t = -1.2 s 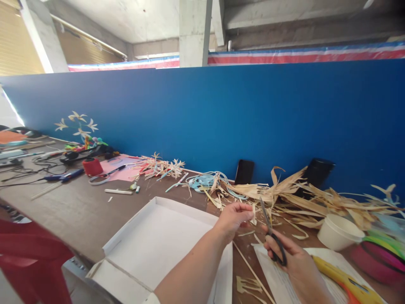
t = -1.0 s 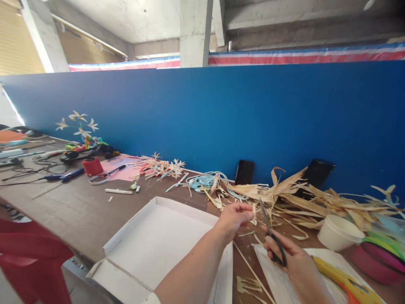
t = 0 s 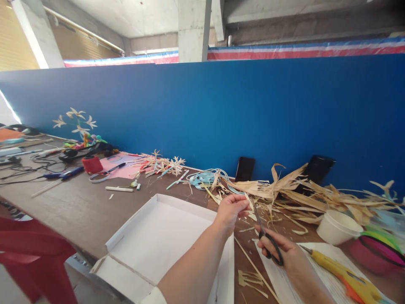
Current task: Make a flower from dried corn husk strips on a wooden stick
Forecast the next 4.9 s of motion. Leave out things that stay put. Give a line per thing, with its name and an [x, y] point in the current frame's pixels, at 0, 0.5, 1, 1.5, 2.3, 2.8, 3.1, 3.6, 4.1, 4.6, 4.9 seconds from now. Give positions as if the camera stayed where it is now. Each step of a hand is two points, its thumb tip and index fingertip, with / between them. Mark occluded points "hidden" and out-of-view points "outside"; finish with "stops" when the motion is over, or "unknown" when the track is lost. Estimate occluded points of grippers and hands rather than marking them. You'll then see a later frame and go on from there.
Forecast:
black-handled scissors: [263, 233] [265, 234] [264, 234] [264, 234] [267, 232] [267, 232] [267, 232] [268, 230] [322, 212] [295, 217] [292, 224]
small corn husk petal: [249, 205] [250, 206] [250, 206] [250, 206] [253, 209] [254, 210] [254, 210] [252, 209] [252, 211] stops
left hand: [250, 200]/[246, 199] [251, 200]/[247, 199] [252, 202]/[246, 200] [250, 202]/[246, 200] [256, 206]/[251, 203] [257, 208]/[252, 206] [257, 209]/[251, 206] [254, 208]/[250, 207] [253, 209]/[250, 209] stops
right hand: [263, 236]/[256, 226] [263, 236]/[256, 227] [261, 238]/[256, 227] [260, 237]/[255, 227] [265, 235]/[258, 225] [265, 236]/[258, 227] [263, 237]/[259, 227] [266, 235]/[261, 224] [308, 218]/[322, 229] [302, 225]/[303, 227] [294, 219]/[294, 225]

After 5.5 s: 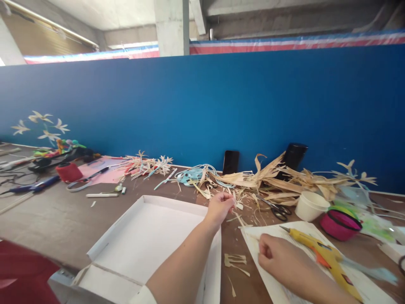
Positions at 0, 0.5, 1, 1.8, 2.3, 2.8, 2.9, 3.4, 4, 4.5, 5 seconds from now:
thin wooden stick: [256, 239] [276, 228] [266, 215] [273, 208] [253, 216] [254, 213] [257, 211] [279, 226] [279, 232] [282, 233] [277, 237]
small corn husk petal: [235, 201] [242, 202] [249, 208] [253, 207] [250, 203] [246, 208] [247, 207] [243, 219] hidden hidden hidden
small corn husk petal: hidden hidden hidden hidden hidden hidden hidden hidden hidden [250, 234] [260, 221]
left hand: [236, 199]/[234, 200] [246, 206]/[243, 201] [247, 210]/[248, 199] [252, 214]/[250, 211] [247, 208]/[246, 210] [243, 211]/[242, 215] [243, 211]/[242, 214] [236, 218]/[236, 220] [246, 223]/[249, 221] [248, 234]/[248, 234] [254, 223]/[252, 224]
right hand: [269, 253]/[267, 258] [272, 222]/[272, 224] [257, 207]/[252, 203] [258, 201]/[257, 202] [253, 215]/[251, 202] [256, 215]/[248, 203] [262, 212]/[254, 199] [274, 216]/[275, 203] [276, 221]/[277, 210] [278, 221]/[278, 211] [269, 222]/[267, 221]

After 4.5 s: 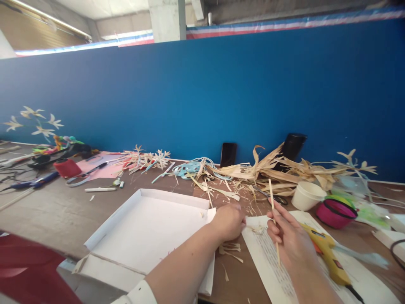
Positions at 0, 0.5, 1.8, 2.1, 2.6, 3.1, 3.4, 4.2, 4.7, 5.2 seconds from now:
thin wooden stick: [275, 221] [271, 225] [274, 218] [253, 203] [243, 203] [247, 204] [259, 207] [267, 201] [267, 203] [247, 204]
small corn husk petal: [246, 224] [255, 210] [250, 199] [239, 188] [238, 190] [244, 191] [241, 198] [249, 200] [247, 202] [244, 194]
left hand: [243, 223]/[243, 224] [249, 213]/[247, 214] [245, 204]/[245, 204] [238, 195]/[238, 197] [238, 196]/[236, 197] [239, 199]/[237, 200] [237, 202]/[237, 202] [240, 199]/[241, 195] [243, 204]/[243, 207] [239, 197]/[240, 200]
right hand: [271, 211]/[272, 200] [263, 211]/[261, 211] [269, 205]/[260, 205] [250, 200]/[247, 192] [243, 202]/[238, 194] [246, 203]/[243, 195] [248, 200]/[245, 199] [255, 198]/[255, 204] [252, 197]/[254, 202] [246, 202]/[244, 193]

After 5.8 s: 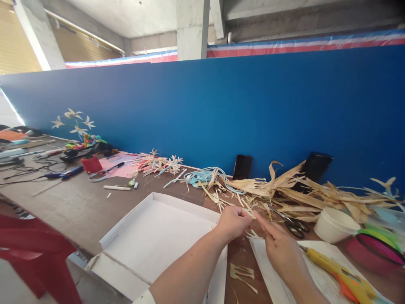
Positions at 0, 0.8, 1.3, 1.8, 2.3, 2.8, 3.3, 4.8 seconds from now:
thin wooden stick: [258, 221] [258, 226] [257, 227] [299, 231] [302, 232] [298, 229] [291, 225] hidden
small corn husk petal: [252, 216] [252, 215] [256, 212] [257, 229] hidden hidden hidden hidden
small corn husk petal: hidden hidden hidden [273, 258] [273, 258] [272, 257] [271, 233] [268, 225]
left hand: [250, 220]/[251, 224] [250, 219]/[251, 223] [250, 217]/[251, 221] [245, 226]/[247, 231] [246, 225]/[249, 227] [265, 255]/[264, 251] [261, 234]/[263, 237] [264, 227]/[264, 230]
right hand: [266, 231]/[254, 213] [258, 224]/[252, 215] [259, 224]/[254, 211] [297, 218]/[299, 207] [298, 219]/[300, 206] [295, 219]/[299, 206] [288, 220]/[288, 209] unknown

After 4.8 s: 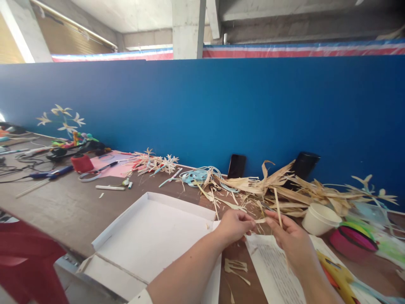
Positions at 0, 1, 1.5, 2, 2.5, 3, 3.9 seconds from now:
black-handled scissors: [278, 216] [278, 216] [279, 217] [273, 208] [250, 214] [254, 222] [255, 224]
thin wooden stick: hidden [246, 260] [240, 273] stops
small corn husk petal: [261, 220] [225, 194] [231, 197] [235, 199] [235, 197] [236, 198] [239, 203]
left hand: [257, 222]/[256, 225] [226, 193]/[224, 193] [232, 200]/[231, 198] [239, 201]/[237, 202] [238, 198]/[236, 200] [237, 198]/[236, 202] [240, 202]/[236, 203]

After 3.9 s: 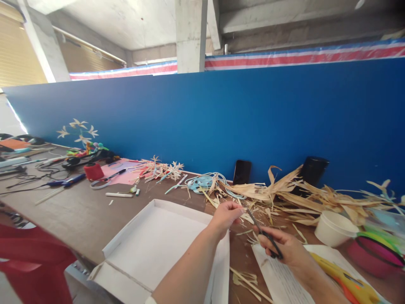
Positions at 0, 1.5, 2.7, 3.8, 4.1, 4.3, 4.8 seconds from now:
black-handled scissors: [263, 233] [262, 234] [262, 236] [262, 229] [266, 223] [273, 217] [277, 221]
small corn husk petal: [246, 210] [243, 210] [242, 209] [245, 208] [250, 210] [260, 220] [263, 228]
left hand: [247, 209]/[242, 211] [247, 208]/[243, 212] [245, 209]/[243, 215] [245, 205]/[246, 208] [251, 211]/[253, 214] [261, 222]/[262, 225] [262, 232]/[261, 224]
right hand: [259, 234]/[253, 227] [261, 235]/[253, 229] [260, 238]/[253, 231] [261, 231]/[255, 223] [263, 227]/[260, 217] [267, 224]/[267, 211] [268, 227]/[270, 215]

